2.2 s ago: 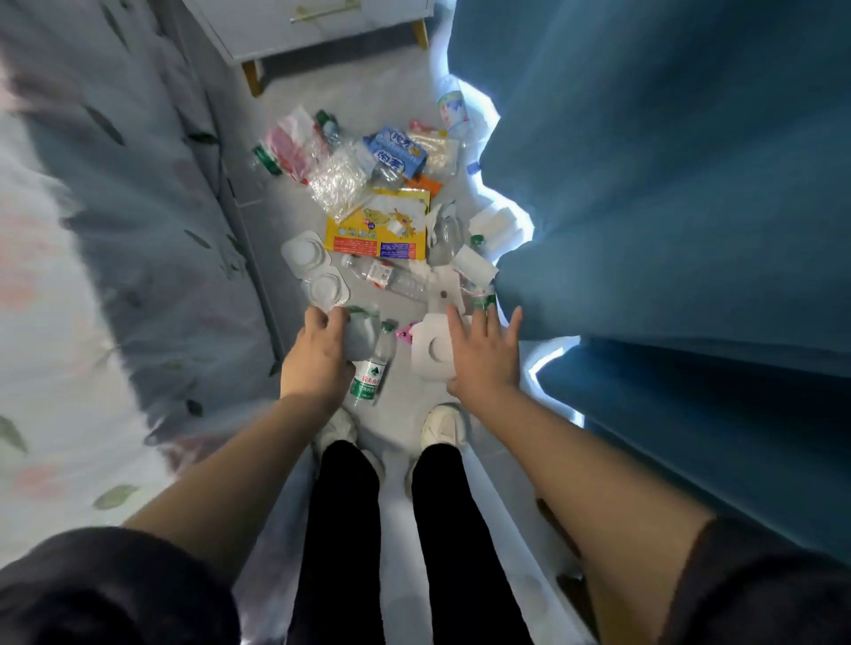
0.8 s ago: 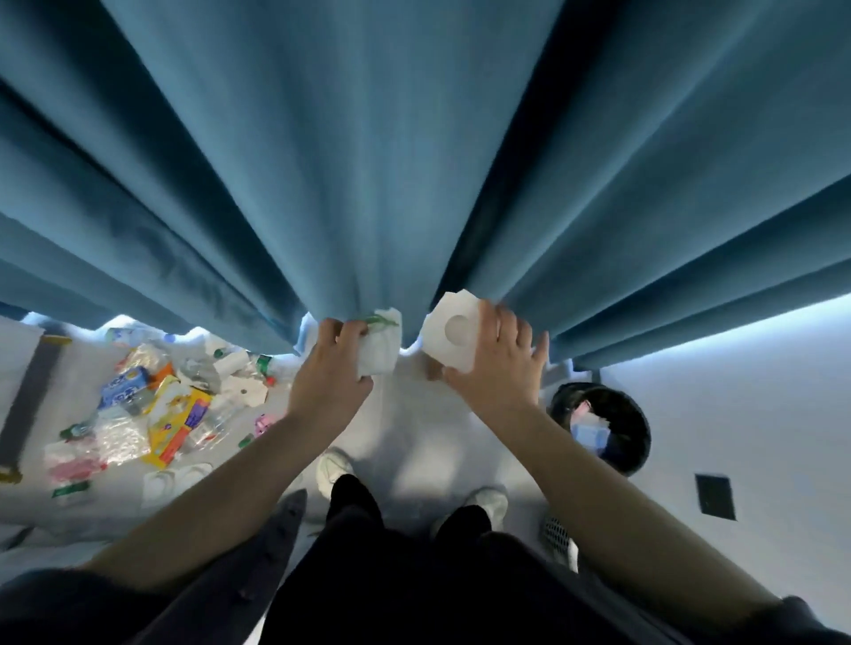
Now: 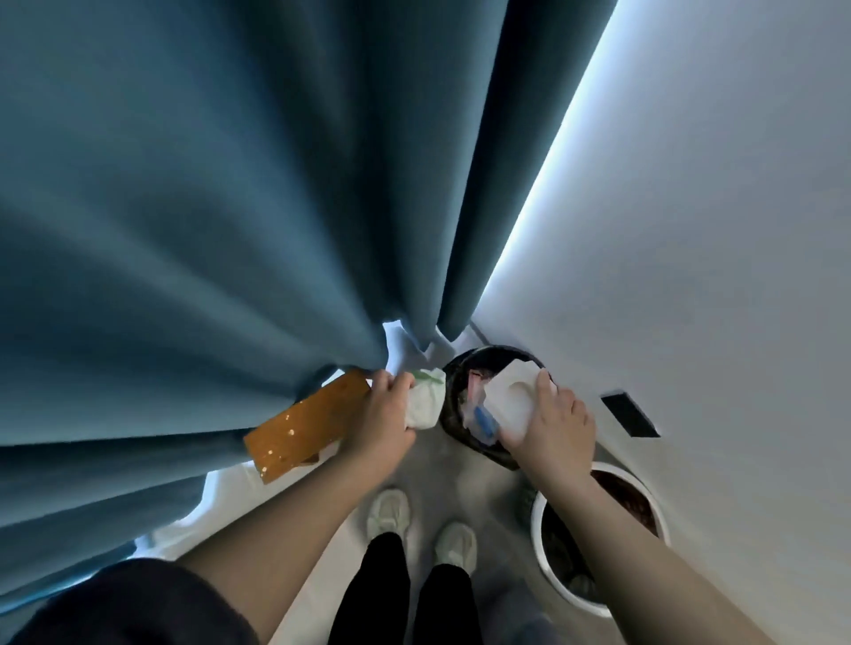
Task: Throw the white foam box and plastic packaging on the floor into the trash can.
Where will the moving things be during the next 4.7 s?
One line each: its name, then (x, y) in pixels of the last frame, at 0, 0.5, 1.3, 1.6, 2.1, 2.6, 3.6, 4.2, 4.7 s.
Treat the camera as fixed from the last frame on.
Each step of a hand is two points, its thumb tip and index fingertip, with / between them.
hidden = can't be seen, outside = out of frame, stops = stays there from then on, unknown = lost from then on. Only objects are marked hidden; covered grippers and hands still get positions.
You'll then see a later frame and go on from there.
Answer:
crumpled white and green wrapper: (425, 398) (467, 387) (464, 393) stops
left hand: (407, 426)/(410, 388) (453, 396)/(461, 374) (476, 413)/(478, 371) (471, 418)/(469, 371) (374, 512)/(347, 458) outside outside outside outside
right hand: (497, 418)/(547, 367) (494, 400)/(533, 373) (495, 406)/(525, 377) (502, 422)/(529, 381) (418, 515)/(423, 438) outside/(121, 597) outside outside outside

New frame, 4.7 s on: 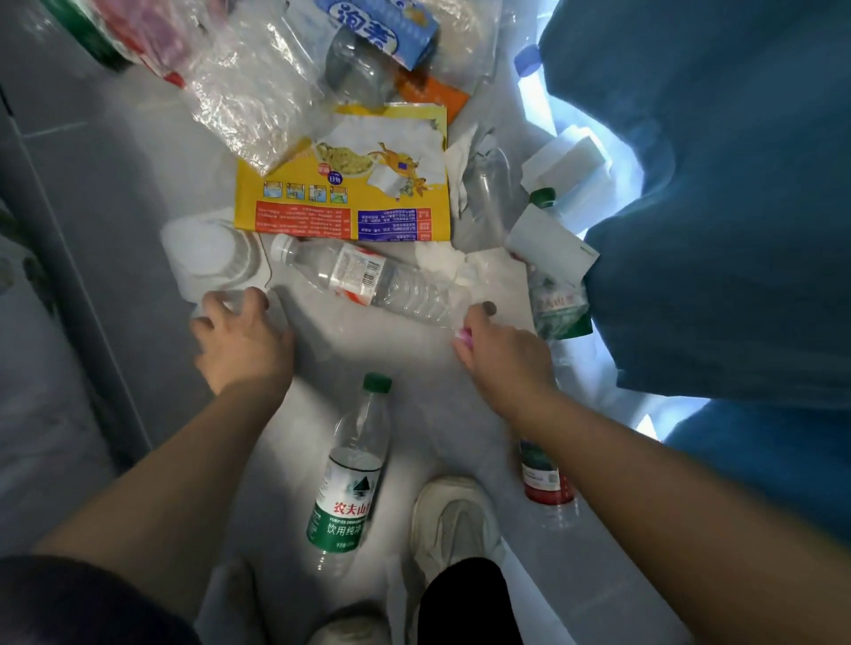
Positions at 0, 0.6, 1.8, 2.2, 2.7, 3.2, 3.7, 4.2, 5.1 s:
white two-cup plastic tray: (223, 275) (237, 314) hidden hidden hidden outside outside outside outside
small pink wrapper: (464, 338) (526, 272) hidden hidden hidden outside outside outside outside
left hand: (277, 322)/(262, 310) (258, 350)/(219, 331) unknown
right hand: (459, 329)/(470, 316) (530, 270)/(536, 278) unknown

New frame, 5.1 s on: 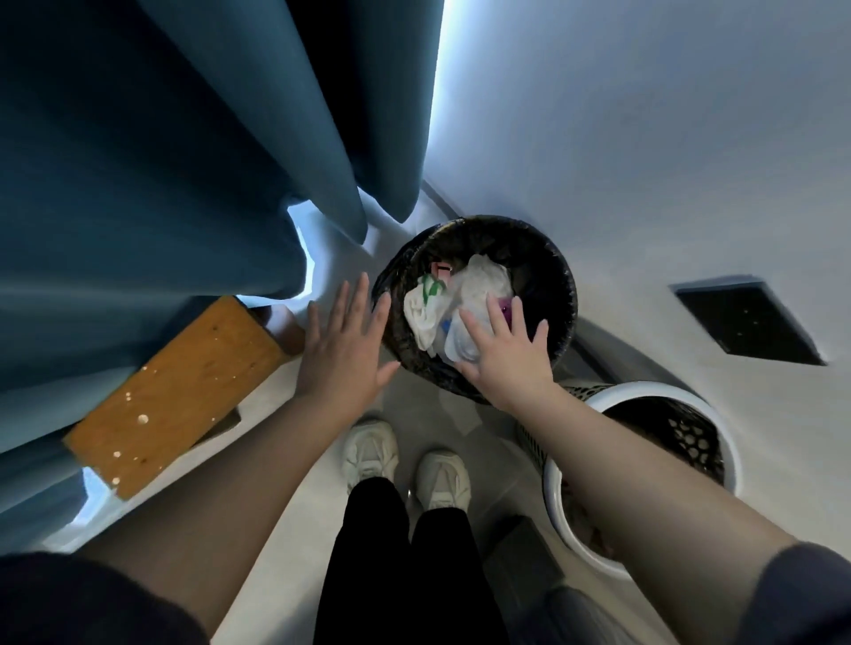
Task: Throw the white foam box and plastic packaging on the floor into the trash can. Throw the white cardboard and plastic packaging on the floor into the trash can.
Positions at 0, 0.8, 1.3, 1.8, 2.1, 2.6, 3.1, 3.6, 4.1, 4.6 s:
left hand: (400, 352)/(382, 282) outside outside outside outside outside outside outside outside outside
right hand: (457, 355)/(463, 302) outside outside outside outside outside outside outside outside outside

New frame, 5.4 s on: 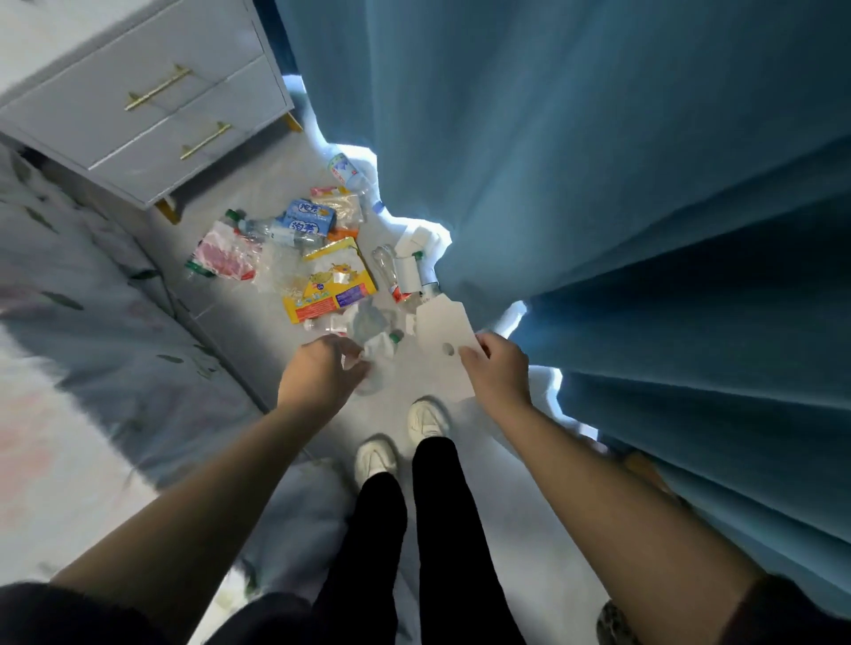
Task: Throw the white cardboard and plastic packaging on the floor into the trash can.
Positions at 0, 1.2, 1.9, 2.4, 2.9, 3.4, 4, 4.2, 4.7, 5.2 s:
crumpled white tissue: (371, 332) outside outside outside outside outside outside hidden hidden hidden
white cardboard with a hole: (447, 347) outside outside outside outside outside outside outside outside hidden
left hand: (368, 358)/(360, 352) outside outside outside outside outside outside/(701, 623) (614, 608)/(611, 541) (422, 461)/(404, 405) (379, 342)/(362, 314)
right hand: (467, 351)/(478, 365) outside outside outside outside outside outside (650, 627)/(689, 587) (475, 454)/(502, 408) (426, 354)/(422, 323)

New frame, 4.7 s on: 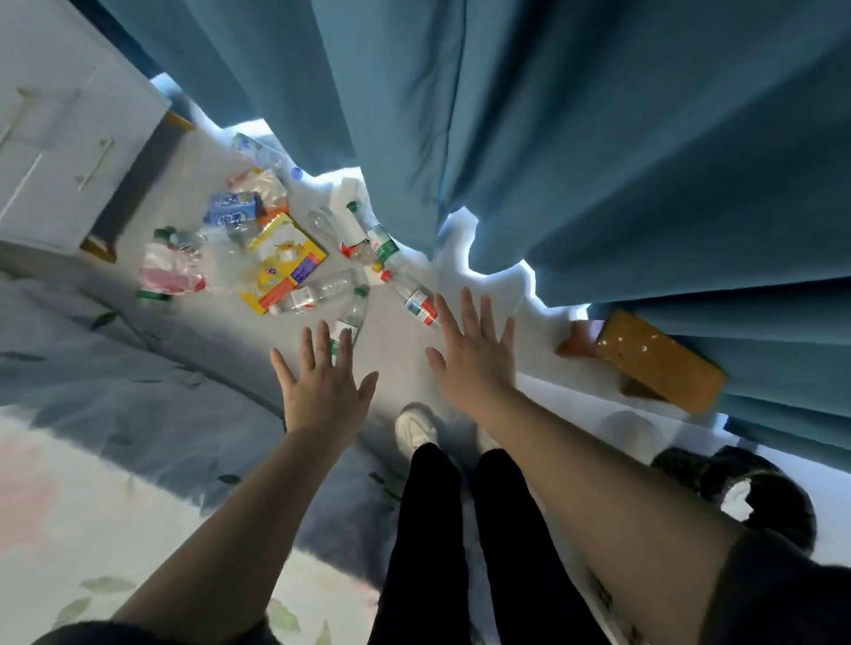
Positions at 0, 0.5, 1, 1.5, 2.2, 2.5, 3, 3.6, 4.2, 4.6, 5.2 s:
flat white paper box: (348, 226) (348, 226) (348, 226) (348, 226) (334, 218) (331, 219) (328, 215) (327, 221) (410, 251) (589, 332) (840, 556)
crinkled clear plastic packaging: (227, 262) (227, 262) (227, 262) (227, 262) (227, 262) (235, 265) (255, 264) (266, 254) (337, 272) (553, 324) outside
left hand: (377, 366)/(345, 322) (330, 290)/(306, 270) (328, 269)/(317, 246) (304, 269)/(285, 258) (279, 264)/(262, 254) (262, 268)/(246, 268) (250, 279)/(248, 270) (263, 278)/(262, 261) (316, 319)/(322, 289) (505, 379)/(529, 346) (847, 548)/outside
right hand: (429, 343)/(441, 292) (383, 288)/(369, 261) (383, 281)/(376, 278) (361, 269)/(354, 268) (348, 227)/(337, 204) (346, 225)/(336, 209) (333, 215)/(333, 207) (326, 222)/(330, 212) (418, 256)/(427, 251) (631, 348)/(637, 347) outside

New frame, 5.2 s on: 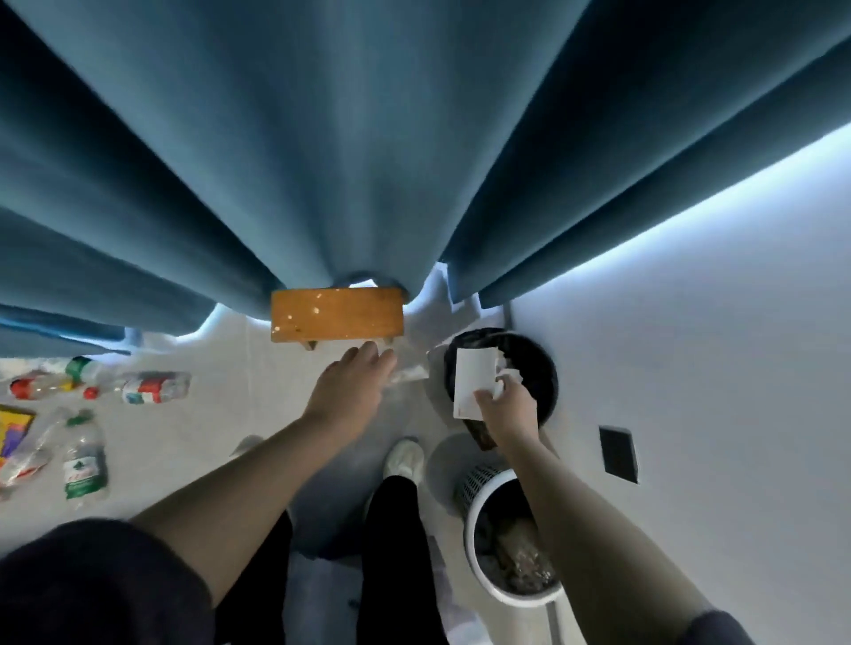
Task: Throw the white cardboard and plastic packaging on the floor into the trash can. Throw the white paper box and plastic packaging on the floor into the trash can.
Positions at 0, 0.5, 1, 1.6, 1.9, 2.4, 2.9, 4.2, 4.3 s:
flat white paper box: (475, 383) (506, 392) (508, 379) (508, 379) (508, 379) (508, 379) hidden hidden hidden
crinkled clear plastic packaging: (403, 368) (487, 371) (520, 370) (492, 386) (492, 386) (492, 386) hidden hidden hidden
left hand: (360, 402)/(378, 380) (464, 376)/(476, 366) (492, 382)/(505, 371) (473, 391)/(478, 375) (481, 398)/(484, 375) (398, 410)/(392, 379) (129, 442)/(108, 411) outside outside
right hand: (483, 390)/(490, 383) (519, 395)/(523, 396) (530, 414)/(541, 390) (486, 404)/(488, 382) (492, 402)/(499, 384) (429, 409)/(435, 377) (158, 445)/(160, 397) outside outside

